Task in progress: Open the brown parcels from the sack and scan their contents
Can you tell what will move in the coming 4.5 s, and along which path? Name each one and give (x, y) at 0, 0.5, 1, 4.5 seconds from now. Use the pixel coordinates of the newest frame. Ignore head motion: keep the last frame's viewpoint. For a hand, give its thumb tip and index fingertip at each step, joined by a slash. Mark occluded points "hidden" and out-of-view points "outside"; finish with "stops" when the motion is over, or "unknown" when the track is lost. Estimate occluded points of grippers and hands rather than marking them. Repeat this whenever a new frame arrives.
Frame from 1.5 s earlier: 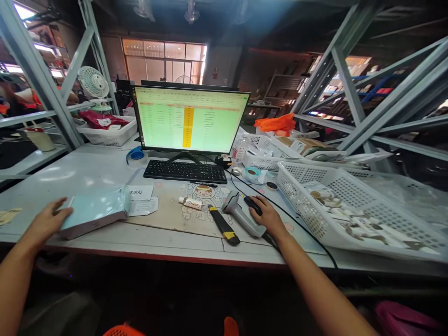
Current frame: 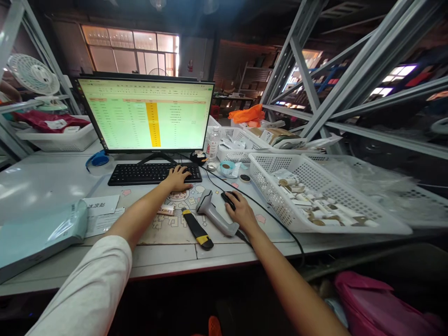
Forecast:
left hand: (193, 186)/(191, 175) (173, 186)/(172, 178) (171, 191)/(171, 186) (104, 228)/(101, 214)
right hand: (227, 203)/(224, 193) (228, 203)/(224, 193) (228, 202)/(225, 193) (259, 210)/(265, 197)

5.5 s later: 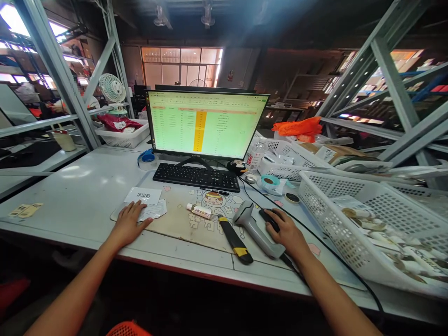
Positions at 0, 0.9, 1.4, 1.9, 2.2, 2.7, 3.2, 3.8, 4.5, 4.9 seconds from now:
grey barcode scanner: (257, 231) (248, 221) (232, 208) (222, 202) (192, 195) (139, 194) (170, 193) (254, 226) stops
small white tube: (199, 211) (198, 214) (194, 214) (191, 209) (192, 204) stops
white card with printed characters: (143, 195) (143, 195) (143, 195) (143, 195) (143, 195) (143, 195) (143, 195) (143, 195) (154, 193) (159, 191)
small white labelled packet: (151, 211) (151, 211) (151, 211) (151, 211) (146, 210) (153, 219) (149, 223) (158, 212) (152, 185) (150, 187)
left hand: (149, 218)/(145, 206) (190, 215)/(192, 208) (183, 209)/(194, 209) (180, 206)/(192, 200) (148, 196)/(154, 190) (167, 253)/(166, 227) (162, 251)/(164, 231) (152, 213)/(157, 212) (146, 195)/(143, 189) (146, 195)/(142, 190)
right hand: (267, 221)/(264, 210) (248, 231)/(253, 220) (231, 213)/(250, 225) (221, 207)/(240, 217) (193, 202)/(214, 210) (143, 201)/(165, 203) (175, 199)/(188, 205) (263, 217)/(267, 207) (269, 220)/(266, 210) (270, 220)/(266, 210)

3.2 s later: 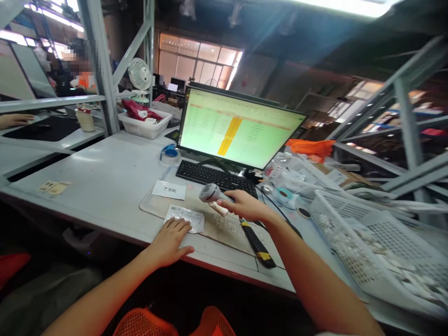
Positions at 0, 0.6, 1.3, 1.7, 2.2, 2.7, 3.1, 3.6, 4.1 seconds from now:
grey barcode scanner: (217, 195) (280, 235) stops
white card with printed characters: (169, 189) (169, 189) (195, 191) (223, 194) (223, 194) (223, 194) (223, 194) (190, 187) (194, 185)
small white labelled packet: (186, 219) (201, 211) (192, 183) (195, 185) (195, 185) (195, 185) (195, 185) (181, 182) (185, 182)
left hand: (193, 246)/(194, 227) (182, 209)/(183, 208) (172, 190)/(166, 182) (171, 190)/(165, 183) (242, 201)/(234, 199) (254, 204)/(244, 203) (208, 190)/(202, 189) (173, 193)/(170, 180) (173, 187)/(174, 181)
right hand: (217, 201)/(225, 207) (285, 228)/(287, 219) (288, 231)/(284, 221) stops

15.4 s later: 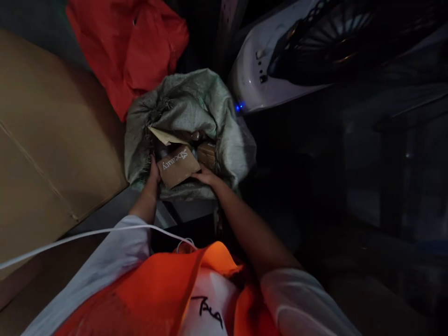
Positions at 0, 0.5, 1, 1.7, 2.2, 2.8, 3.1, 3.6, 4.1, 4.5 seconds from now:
brown cardboard box: (178, 164) (240, 255) hidden hidden hidden hidden hidden hidden hidden hidden
left hand: (160, 147)/(171, 156) (150, 227)/(161, 168) unknown
right hand: (192, 171)/(194, 163) outside unknown

